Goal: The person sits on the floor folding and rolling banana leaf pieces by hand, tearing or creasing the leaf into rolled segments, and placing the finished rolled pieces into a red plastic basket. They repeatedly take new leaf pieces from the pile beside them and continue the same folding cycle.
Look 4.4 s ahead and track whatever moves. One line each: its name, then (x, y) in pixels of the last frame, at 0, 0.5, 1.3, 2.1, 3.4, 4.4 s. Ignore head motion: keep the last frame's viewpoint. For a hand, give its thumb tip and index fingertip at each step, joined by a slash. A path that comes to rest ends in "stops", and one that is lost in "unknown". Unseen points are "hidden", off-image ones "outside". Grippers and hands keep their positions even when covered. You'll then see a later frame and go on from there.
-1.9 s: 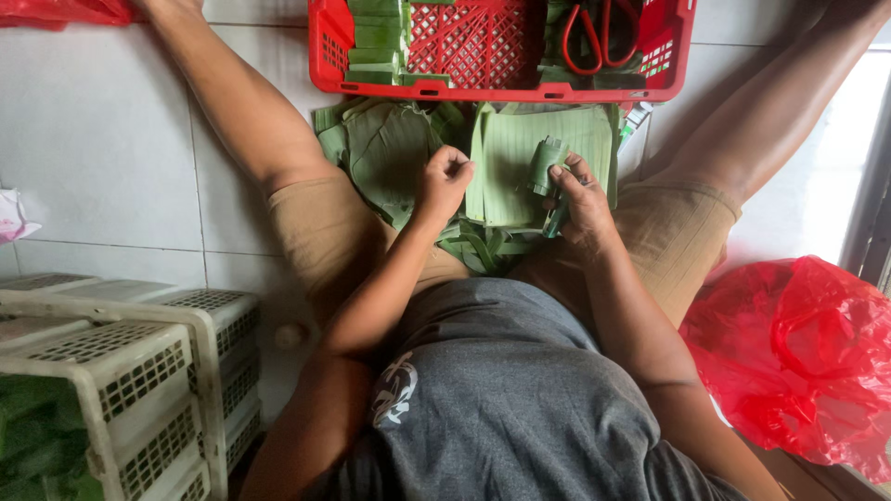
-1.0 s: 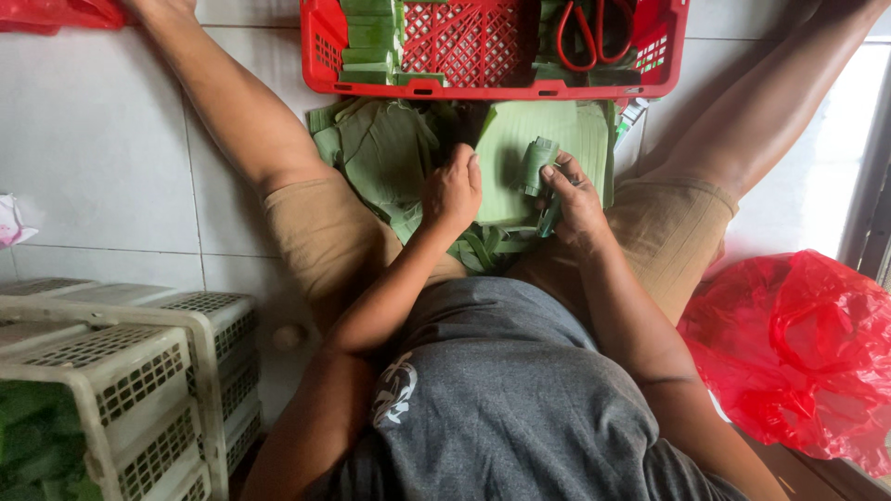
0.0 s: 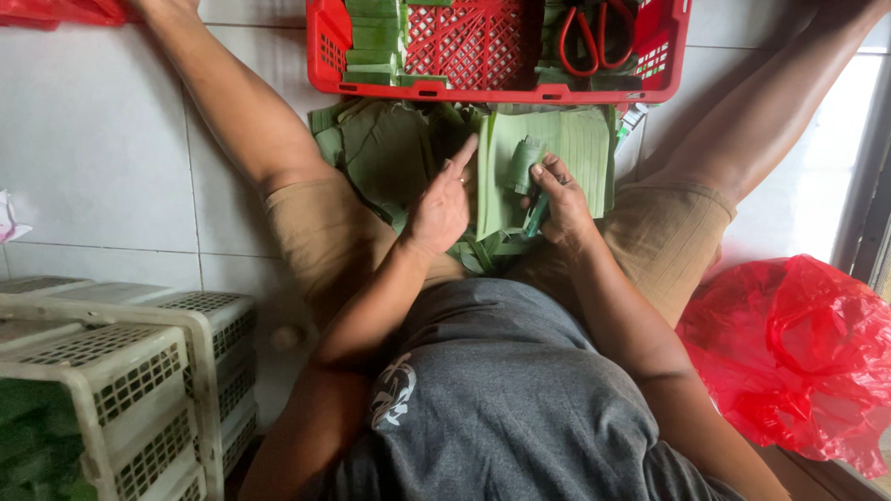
banana leaf wrapper sheet: (512, 173) (495, 170) (499, 196) (484, 176) (498, 247) (498, 263)
left hand: (448, 163)/(478, 139) (460, 169)/(451, 187) (491, 200)/(488, 176) (492, 205)/(484, 184) (489, 200)/(494, 190) (489, 214)/(495, 209)
right hand: (535, 167)/(533, 155) (537, 168)/(535, 154) (510, 199)/(516, 188) (507, 225)/(501, 191) (512, 199)/(513, 210) (508, 228)/(506, 219)

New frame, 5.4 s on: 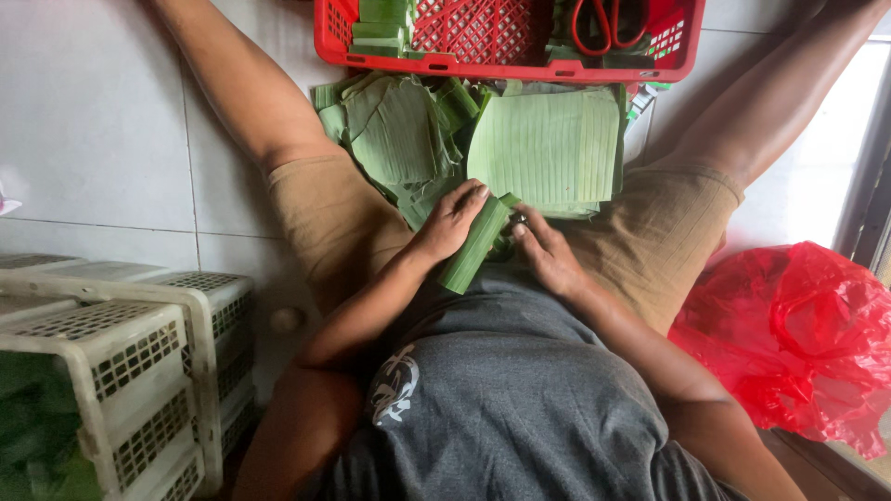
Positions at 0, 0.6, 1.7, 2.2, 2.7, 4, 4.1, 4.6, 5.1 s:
teal metal stapler: (518, 220) (516, 227) (544, 210) hidden hidden hidden hidden (523, 236) (514, 236)
banana leaf wrapper sheet: (477, 244) (471, 256) (495, 169) (505, 245) (501, 260) (506, 249) (501, 240) (490, 243) (486, 251)
left hand: (483, 189)/(491, 205) (501, 207)/(496, 210) (504, 191)/(491, 157) (502, 218)/(502, 218) (503, 229)/(512, 224) (499, 203)/(513, 217) (489, 208)/(505, 214) (496, 205)/(500, 211) (505, 214)/(500, 211)
right hand: (515, 228)/(513, 205) (503, 245)/(519, 207) (523, 219)/(527, 188) (521, 220)/(527, 209) (523, 236)/(516, 227) (525, 214)/(525, 217) (527, 211)/(524, 216) (504, 251)/(518, 202) (503, 255)/(514, 205)

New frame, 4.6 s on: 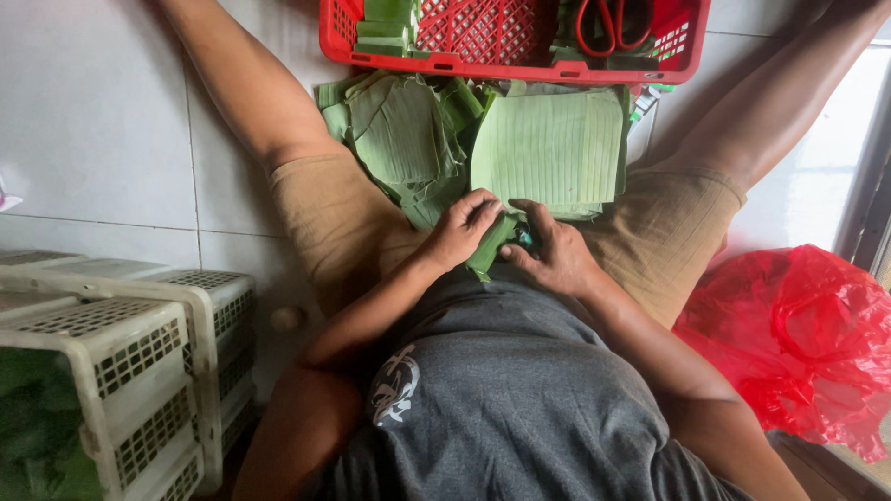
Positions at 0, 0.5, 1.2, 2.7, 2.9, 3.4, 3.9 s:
teal metal stapler: (525, 237) (516, 236) (522, 228) (541, 224) (523, 225) (540, 236) (536, 242)
small rolled banana leaf piece: (397, 127) (397, 127) (397, 127) (439, 141) (493, 174) (516, 186) (508, 195)
left hand: (498, 206)/(501, 211) (508, 215)/(503, 212) (507, 208)/(505, 211) (446, 155)/(443, 163) (473, 194)/(479, 187) (480, 183)/(488, 178) (505, 199)/(500, 196)
right hand: (506, 252)/(520, 203) (505, 255)/(516, 206) (508, 246)/(518, 215) (529, 177)/(521, 182) (512, 177)/(497, 180) (521, 195)/(513, 196) (522, 198)/(511, 203)

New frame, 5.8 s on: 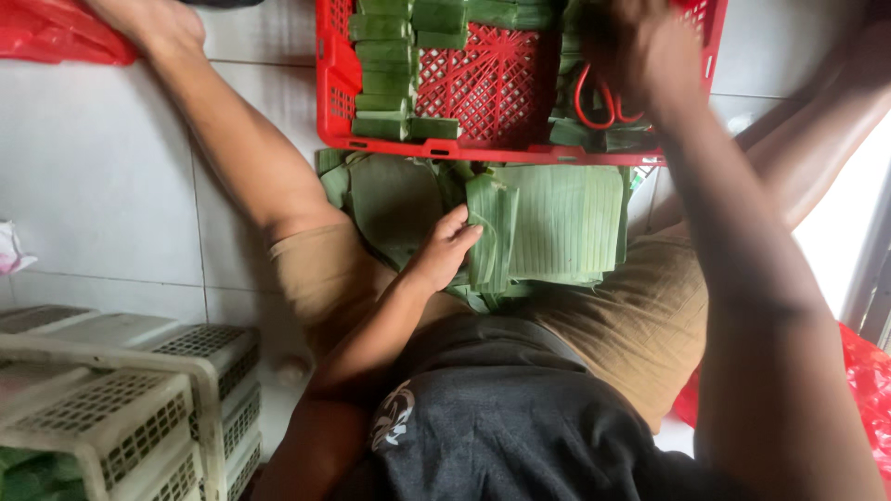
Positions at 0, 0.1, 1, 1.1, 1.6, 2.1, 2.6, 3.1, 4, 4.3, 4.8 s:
teal metal stapler: hidden hidden hidden hidden hidden hidden (561, 277) (543, 273) hidden hidden hidden
small rolled banana leaf piece: (490, 231) (495, 231) (509, 243) (506, 243) (507, 256) (502, 277) (531, 224) (524, 218) hidden hidden hidden
banana leaf wrapper sheet: (560, 220) (560, 220) (560, 220) (560, 220) (560, 220) (560, 220) (560, 220) (509, 241) (493, 250) (494, 258) (500, 296)
small dark leaf scrap: hidden (539, 124) (520, 249) (512, 249) hidden hidden hidden hidden hidden hidden hidden
left hand: (480, 231)/(489, 221) (483, 229)/(495, 213) (506, 254)/(516, 240) (505, 254)/(512, 241) (489, 249)/(502, 252) (509, 274)/(504, 265) (474, 200)/(465, 200) (483, 238)/(489, 226) (502, 249)/(506, 239) (506, 254)/(504, 228) (508, 266)/(497, 231)
right hand: (628, 5)/(612, 31) (563, 147)/(576, 119) (523, 258)/(536, 249) (521, 260)/(538, 244) (514, 287)/(517, 260) (511, 289)/(511, 263) (535, 232)/(535, 222) (528, 227)/(532, 213) (513, 265)/(512, 236) (493, 269)/(505, 234) (517, 257)/(524, 229)

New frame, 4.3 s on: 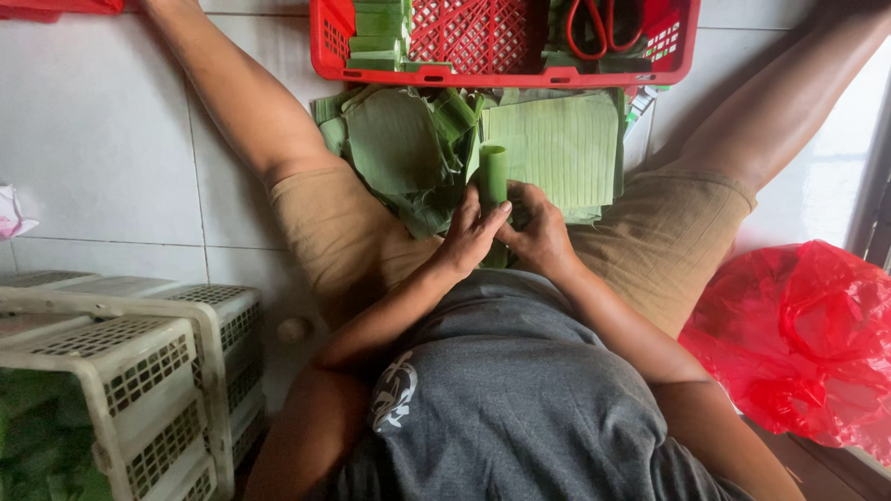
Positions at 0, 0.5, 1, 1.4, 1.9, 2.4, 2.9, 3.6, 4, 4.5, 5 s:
teal metal stapler: hidden hidden hidden hidden hidden hidden (524, 227) (511, 237) (543, 194) (578, 146) (507, 217)
banana leaf wrapper sheet: (491, 185) (500, 226) (497, 241) (497, 253) (503, 251) (502, 245) (480, 250) (465, 266) (477, 249) (514, 161) (515, 153)
left hand: (504, 206)/(502, 181) (506, 218)/(495, 185) (488, 195)/(496, 190) (488, 203)/(499, 201) (499, 196)/(504, 195) (496, 188)/(509, 200) (493, 197)/(498, 208) (506, 219)/(501, 217) (495, 197)/(505, 208) (480, 161)/(483, 147) (506, 221)/(510, 199)
right hand: (491, 221)/(502, 186) (515, 208)/(521, 183) (513, 192)/(512, 195) (510, 216)/(511, 203) (518, 213)/(516, 203) (521, 196)/(520, 197) (507, 234)/(516, 196) (500, 249)/(517, 225) (519, 215)/(521, 175) (559, 149)/(570, 117) (506, 218)/(505, 157)

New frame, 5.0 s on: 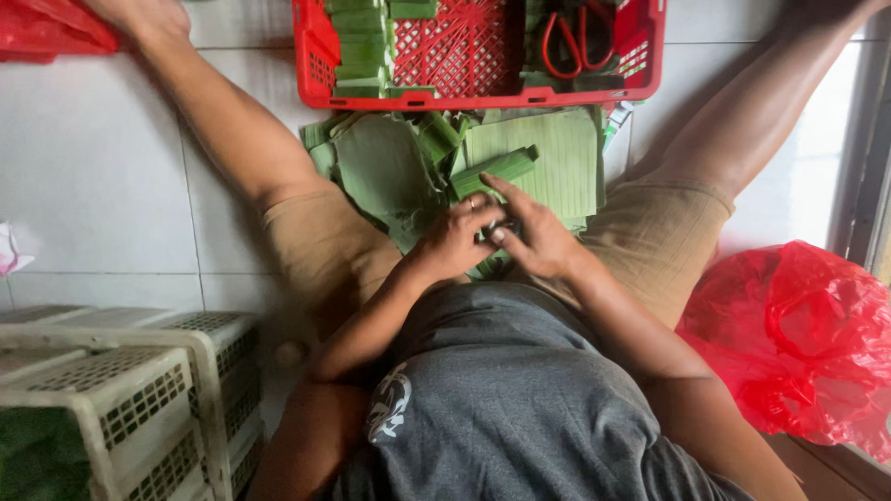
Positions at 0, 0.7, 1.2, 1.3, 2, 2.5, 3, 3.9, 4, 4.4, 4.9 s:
teal metal stapler: (496, 231) (462, 206) (463, 211) (462, 211) (468, 214) stops
left hand: (496, 236)/(498, 213) (450, 180)/(464, 166) (460, 196)/(474, 184) (459, 197)/(473, 186) (468, 200)/(481, 190) (469, 202)/(480, 191) (469, 203)/(480, 198) stops
right hand: (494, 232)/(490, 173) (525, 244)/(505, 235) (607, 113)/(604, 111) (604, 111)/(606, 107) (605, 112)/(613, 110) (607, 102)/(615, 109) (610, 107)/(620, 107) (611, 129)/(618, 110) (611, 126)/(622, 112) (607, 117)/(632, 126) (617, 102)/(644, 108)

